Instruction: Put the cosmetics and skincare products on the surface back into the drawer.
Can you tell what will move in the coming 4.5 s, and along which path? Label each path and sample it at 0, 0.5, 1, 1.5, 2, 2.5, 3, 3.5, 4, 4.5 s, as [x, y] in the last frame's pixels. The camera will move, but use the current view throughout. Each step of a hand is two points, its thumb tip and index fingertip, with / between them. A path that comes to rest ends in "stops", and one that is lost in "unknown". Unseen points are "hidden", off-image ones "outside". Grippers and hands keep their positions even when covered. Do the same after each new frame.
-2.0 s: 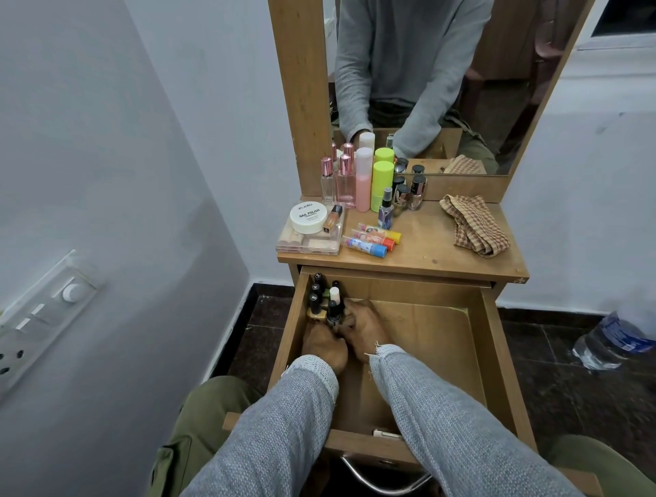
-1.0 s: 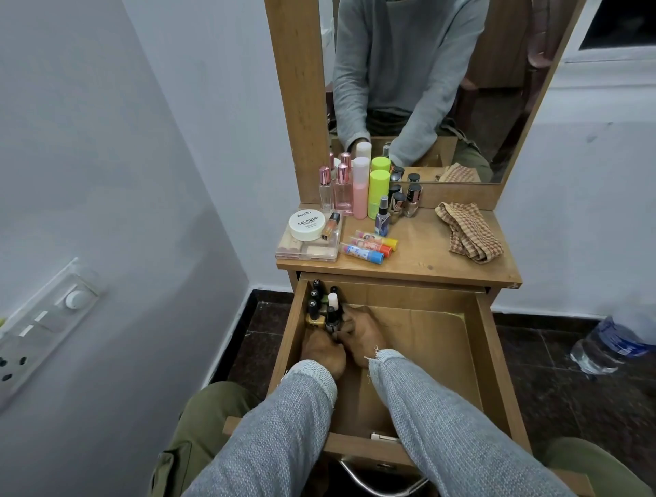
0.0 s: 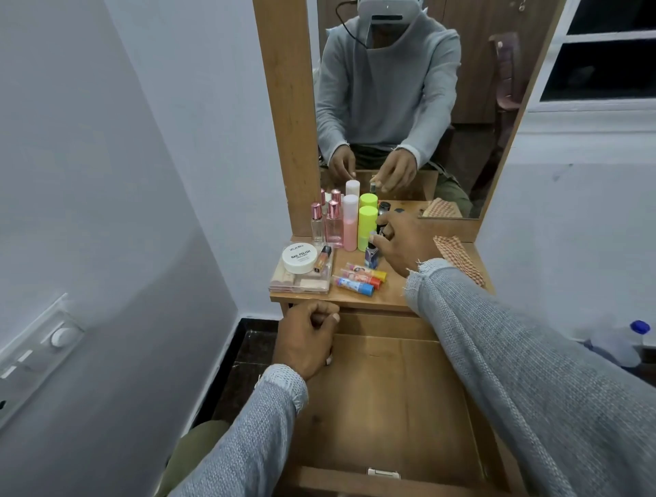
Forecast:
small blue spray bottle: [372, 253] [378, 249] [377, 276] [345, 310] [370, 286] [425, 267] stops
blue-capped lip balm: [355, 286] [355, 286] [355, 286] [355, 286] [355, 286] [355, 286] [355, 286] [356, 284] [365, 309] [359, 366]
left hand: [332, 312]/[338, 310] [330, 324]/[334, 320] [358, 297]/[351, 279] [346, 305]/[343, 297] [371, 285]/[364, 279] [337, 278]/[340, 262] [339, 297]/[341, 287] [349, 359]/[353, 351] [352, 351]/[347, 338] [343, 363]/[345, 361]
right hand: [373, 234]/[378, 219] [387, 236]/[381, 224] [377, 260]/[376, 251] [369, 273]/[365, 266] [367, 300]/[366, 277] [420, 274]/[426, 260] [426, 268]/[439, 249] [356, 286]/[357, 275] [374, 315]/[372, 300] [373, 292]/[372, 281]

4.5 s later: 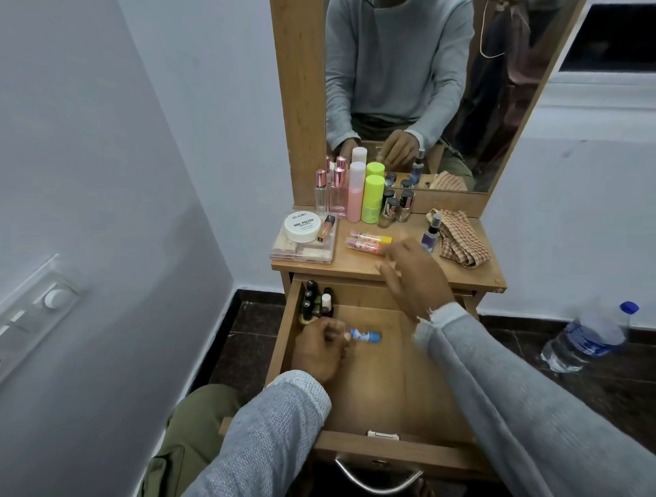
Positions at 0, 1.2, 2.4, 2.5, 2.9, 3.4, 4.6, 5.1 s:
blue-capped lip balm: [361, 335] [359, 359] [360, 360] [360, 360] [359, 359] [359, 360] [354, 329] [354, 326]
red-capped lip balm: [366, 245] [364, 332] [359, 348] [359, 349] [359, 348] [357, 350] [354, 321] [355, 318]
yellow-capped lip balm: [372, 238] [372, 238] [366, 243] [362, 259] [362, 331] [358, 340] [354, 311] [355, 308]
left hand: [344, 333]/[346, 330] [335, 352]/[337, 342] [339, 354]/[338, 342] [338, 355]/[337, 342] [339, 354]/[337, 344] [338, 352]/[337, 343] [344, 356]/[339, 338] [347, 356]/[340, 324]
right hand: [379, 263]/[377, 252] [377, 329]/[370, 323] [378, 246]/[376, 243] [371, 260]/[365, 251] [373, 336]/[365, 327] [368, 339]/[362, 334] [363, 340]/[366, 306] [373, 331]/[383, 308]

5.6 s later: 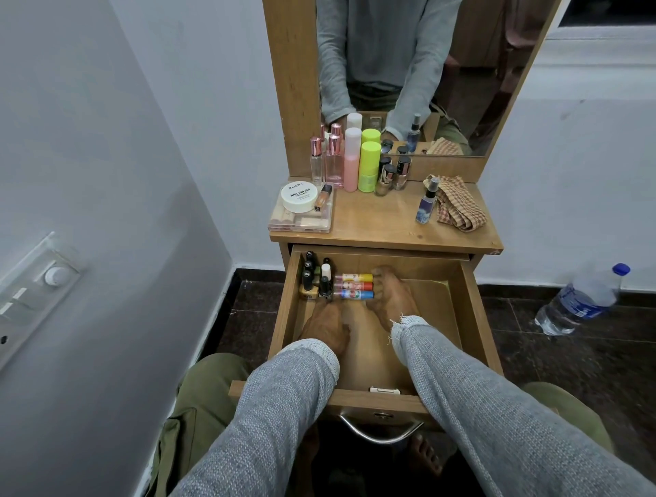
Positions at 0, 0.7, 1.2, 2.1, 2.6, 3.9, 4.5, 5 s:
beige makeup tube with black cap: [323, 198] [323, 198] [323, 197] [365, 312] [358, 307] stops
left hand: [346, 321]/[341, 292] [346, 323]/[344, 297] [346, 323]/[341, 298] [350, 312]/[347, 299] [341, 319]/[342, 299] [346, 322]/[342, 306] [343, 322]/[340, 309] [341, 324]/[340, 311]
right hand: [370, 297]/[374, 278] [351, 240]/[349, 236] [320, 211]/[325, 183] [353, 316]/[368, 299] [370, 309]/[374, 288] [367, 308]/[373, 280] [369, 309]/[374, 280] [373, 307]/[377, 280]

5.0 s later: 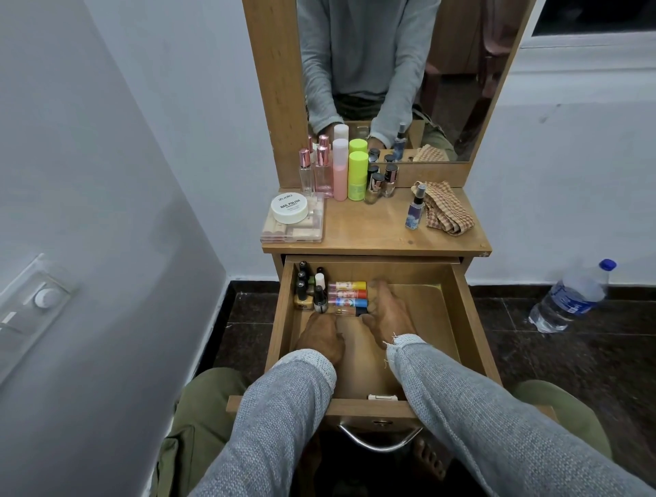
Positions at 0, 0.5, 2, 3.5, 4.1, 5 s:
clear plastic makeup case: [293, 225] [293, 225] [316, 238] [346, 352] [331, 346] [330, 343]
round white jar: [289, 207] [289, 207] [297, 222] stops
left hand: [337, 332]/[335, 319] [339, 326]/[341, 321] [312, 235]/[283, 204] [356, 368]/[350, 327] [334, 373]/[336, 321] [338, 362]/[337, 317]
right hand: [368, 314]/[371, 287] [355, 307]/[367, 275] [317, 245]/[319, 257] [358, 330]/[365, 341] [350, 337]/[353, 341] [353, 329]/[358, 340]

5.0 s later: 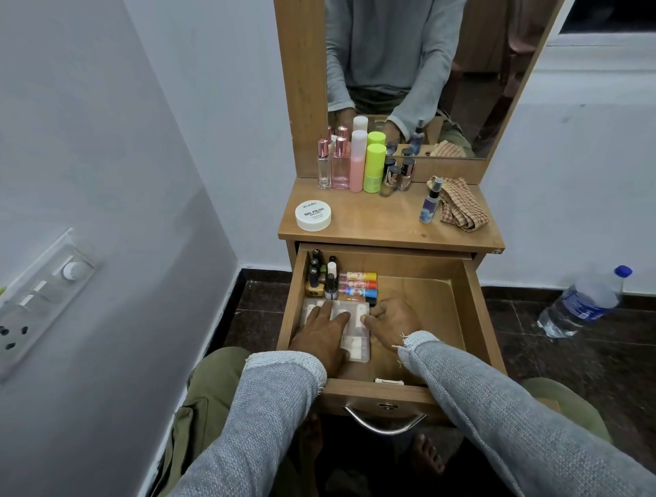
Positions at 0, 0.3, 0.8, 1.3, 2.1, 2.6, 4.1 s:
clear plastic makeup case: [339, 330] [340, 330] [340, 330] [352, 308] stops
small dark-capped glass bottle: [390, 181] [390, 181] [390, 181] [390, 181] [390, 181] [390, 181] [382, 203]
left hand: [346, 349]/[346, 306] [344, 349]/[347, 306] [345, 350]/[346, 307] [354, 312]/[359, 299] [355, 270]/[359, 262] [377, 190]/[377, 169] [392, 199]/[380, 187]
right hand: [362, 318]/[366, 329] [362, 318]/[364, 329] [362, 318]/[364, 329] [397, 263]/[402, 272] [424, 211]/[437, 202] [436, 203]/[451, 195] [411, 155]/[423, 151]

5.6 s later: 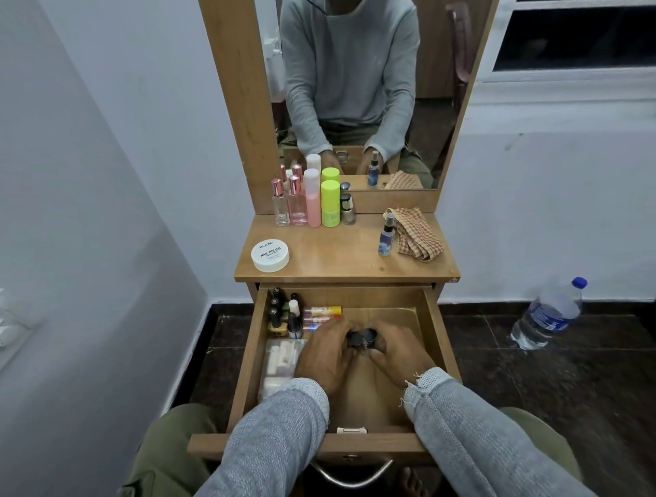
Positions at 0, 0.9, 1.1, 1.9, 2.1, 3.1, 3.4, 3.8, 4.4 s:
small dark-capped glass bottle: [354, 341] [349, 301] stops
small dark-capped glass bottle: [369, 340] [361, 301] stops
small dark-capped glass bottle: [347, 210] [347, 210] [347, 210] [347, 210] [349, 194] [344, 236] [344, 293] [355, 320] [384, 311]
left hand: [349, 347]/[358, 327] [351, 304]/[343, 296] [349, 304]/[343, 295] [350, 221]/[348, 213] [344, 209]/[349, 187] [349, 234]/[339, 221] [350, 288]/[339, 275] [364, 322]/[359, 314] [346, 328]/[348, 324]
right hand: [369, 350]/[364, 338] [357, 311]/[365, 305] [354, 312]/[366, 305] [372, 311]/[377, 300] [371, 310]/[377, 299] [370, 300]/[377, 294] [351, 327]/[354, 304] [357, 327]/[362, 317] [372, 317]/[382, 311]

